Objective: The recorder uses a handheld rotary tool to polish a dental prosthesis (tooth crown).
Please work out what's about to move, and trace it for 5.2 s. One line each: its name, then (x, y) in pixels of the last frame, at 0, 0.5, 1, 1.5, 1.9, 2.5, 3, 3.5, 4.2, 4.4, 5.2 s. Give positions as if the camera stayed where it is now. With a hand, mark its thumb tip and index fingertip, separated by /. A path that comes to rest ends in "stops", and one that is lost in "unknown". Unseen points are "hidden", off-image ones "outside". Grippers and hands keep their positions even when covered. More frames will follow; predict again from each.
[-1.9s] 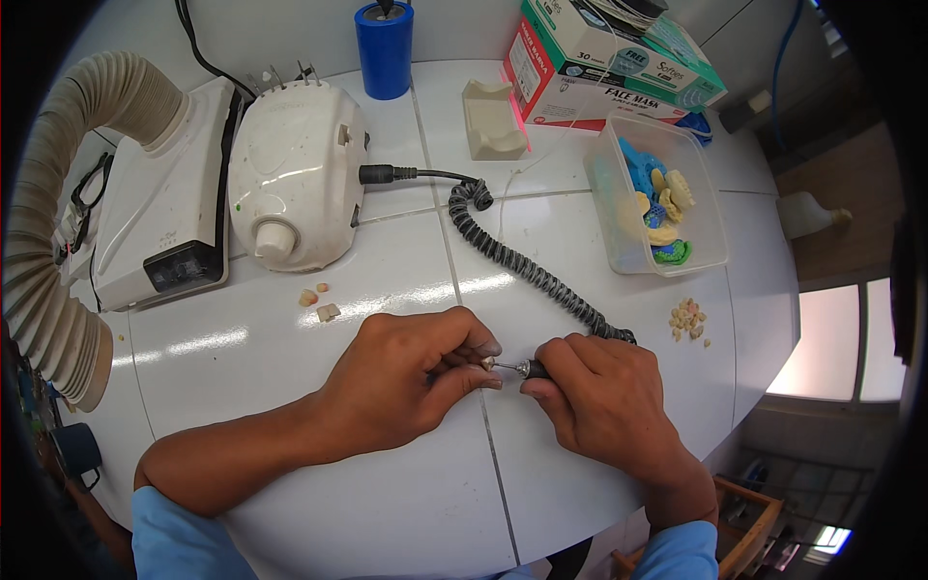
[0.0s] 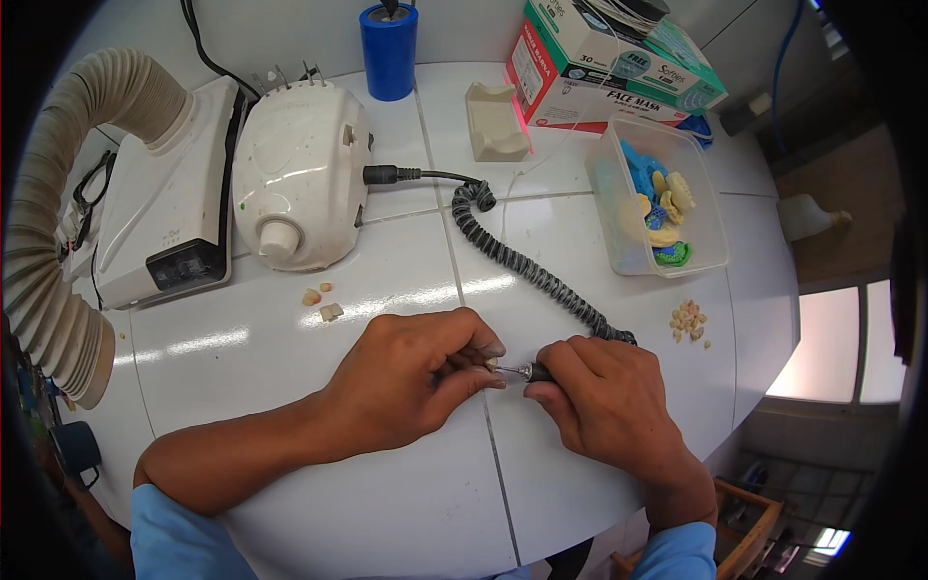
small ivory tooth crown: (492, 364) (492, 364) (492, 363) (490, 363) (490, 363) (493, 360) (422, 293) hidden (462, 316) (426, 311) (500, 301)
left hand: (491, 382)/(487, 354) (491, 382)/(487, 354) (492, 382)/(486, 355) (489, 381)/(485, 356) (489, 381)/(486, 356) (490, 377)/(487, 352) (430, 302)/(411, 269) unknown

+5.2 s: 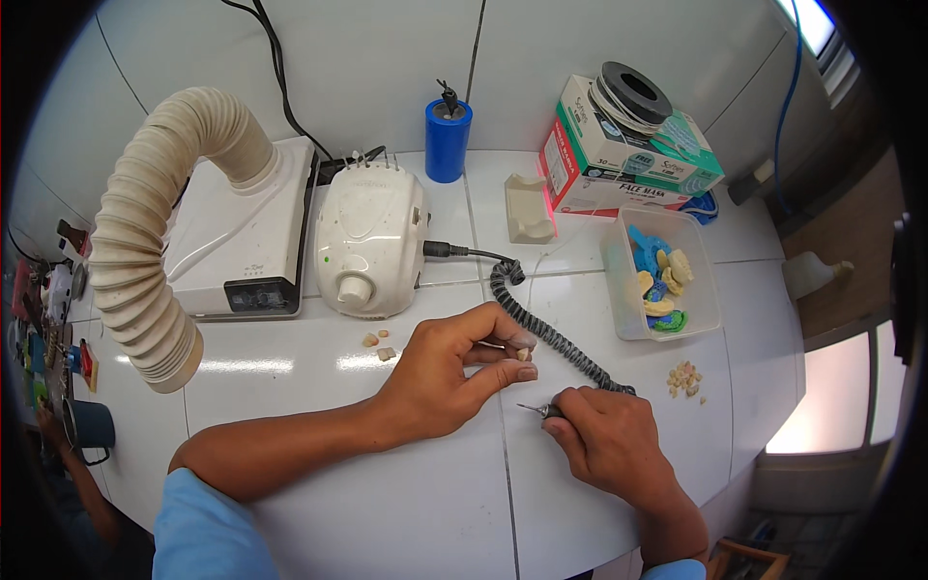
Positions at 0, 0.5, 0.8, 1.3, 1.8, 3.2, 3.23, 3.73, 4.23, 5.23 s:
small ivory tooth crown: (523, 354) (518, 389) (515, 394) stops
left hand: (522, 370)/(521, 352) (511, 399)/(511, 382) (511, 408)/(513, 386) (511, 406)/(512, 386) stops

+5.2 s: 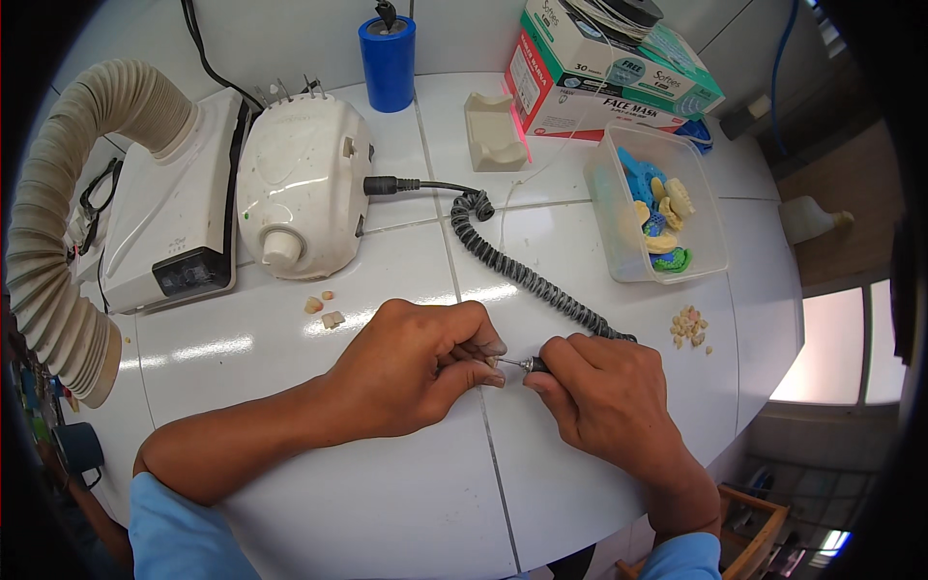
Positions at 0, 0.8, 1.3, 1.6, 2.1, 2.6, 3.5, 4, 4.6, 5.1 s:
small ivory tooth crown: (492, 361) (493, 361) (490, 358) (494, 361) (492, 359) (453, 290) (492, 366) stops
left hand: (483, 371)/(484, 353) (485, 374)/(486, 354) (486, 371)/(485, 350) (491, 375)/(485, 349) (494, 372)/(486, 346) (459, 306)/(450, 284) (490, 380)/(487, 356) (489, 381)/(489, 358) (496, 381)/(486, 359) (487, 381)/(488, 361)

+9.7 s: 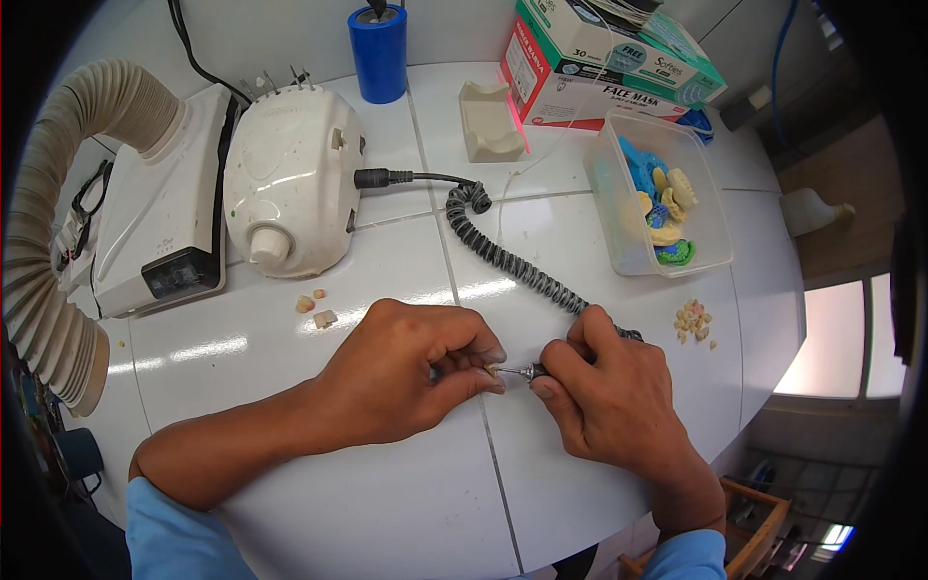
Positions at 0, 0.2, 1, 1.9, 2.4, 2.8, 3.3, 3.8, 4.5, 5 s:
black rotary handpiece with coiled cord: (538, 371) (538, 372) (541, 367) (544, 367) (551, 363) (570, 354) (658, 314) (631, 330) stops
small ivory tooth crown: (490, 368) (490, 369) (493, 367) (492, 367) (419, 268) (468, 312) (461, 317) (468, 323) stops
left hand: (484, 383)/(484, 360) (484, 382)/(484, 361) (486, 382)/(485, 359) (484, 381)/(484, 357) (439, 293)/(418, 248) (464, 331)/(463, 304) (457, 335)/(456, 310) (468, 343)/(465, 318) stops
right hand: (532, 383)/(558, 373) (530, 384)/(558, 374) (534, 380)/(558, 371) (535, 378)/(559, 368) (544, 372)/(566, 366) (570, 354)/(583, 358) (684, 301)/(659, 339) (640, 322)/(644, 355) (638, 325)/(645, 357) (632, 327)/(640, 357)

